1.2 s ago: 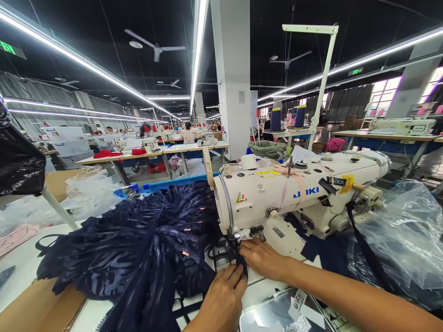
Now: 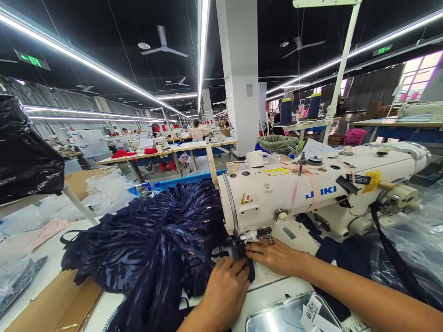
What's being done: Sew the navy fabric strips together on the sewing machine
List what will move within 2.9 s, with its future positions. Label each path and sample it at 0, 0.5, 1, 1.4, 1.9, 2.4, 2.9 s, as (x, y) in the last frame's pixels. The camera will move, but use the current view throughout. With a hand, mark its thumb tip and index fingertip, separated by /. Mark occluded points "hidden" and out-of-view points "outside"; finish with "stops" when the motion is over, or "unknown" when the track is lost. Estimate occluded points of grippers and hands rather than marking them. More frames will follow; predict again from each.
navy fabric strip piece: (241, 255) (241, 251) (239, 248) stops
left hand: (244, 281)/(251, 272) (243, 271)/(250, 266) (243, 264)/(247, 261) (234, 268)/(248, 265) (233, 262)/(244, 259) (232, 265)/(247, 259) (228, 266)/(245, 259)
right hand: (256, 257)/(245, 256) (259, 252)/(245, 251) (259, 248)/(244, 247) (256, 253)/(248, 251) (253, 256)/(245, 257) stops

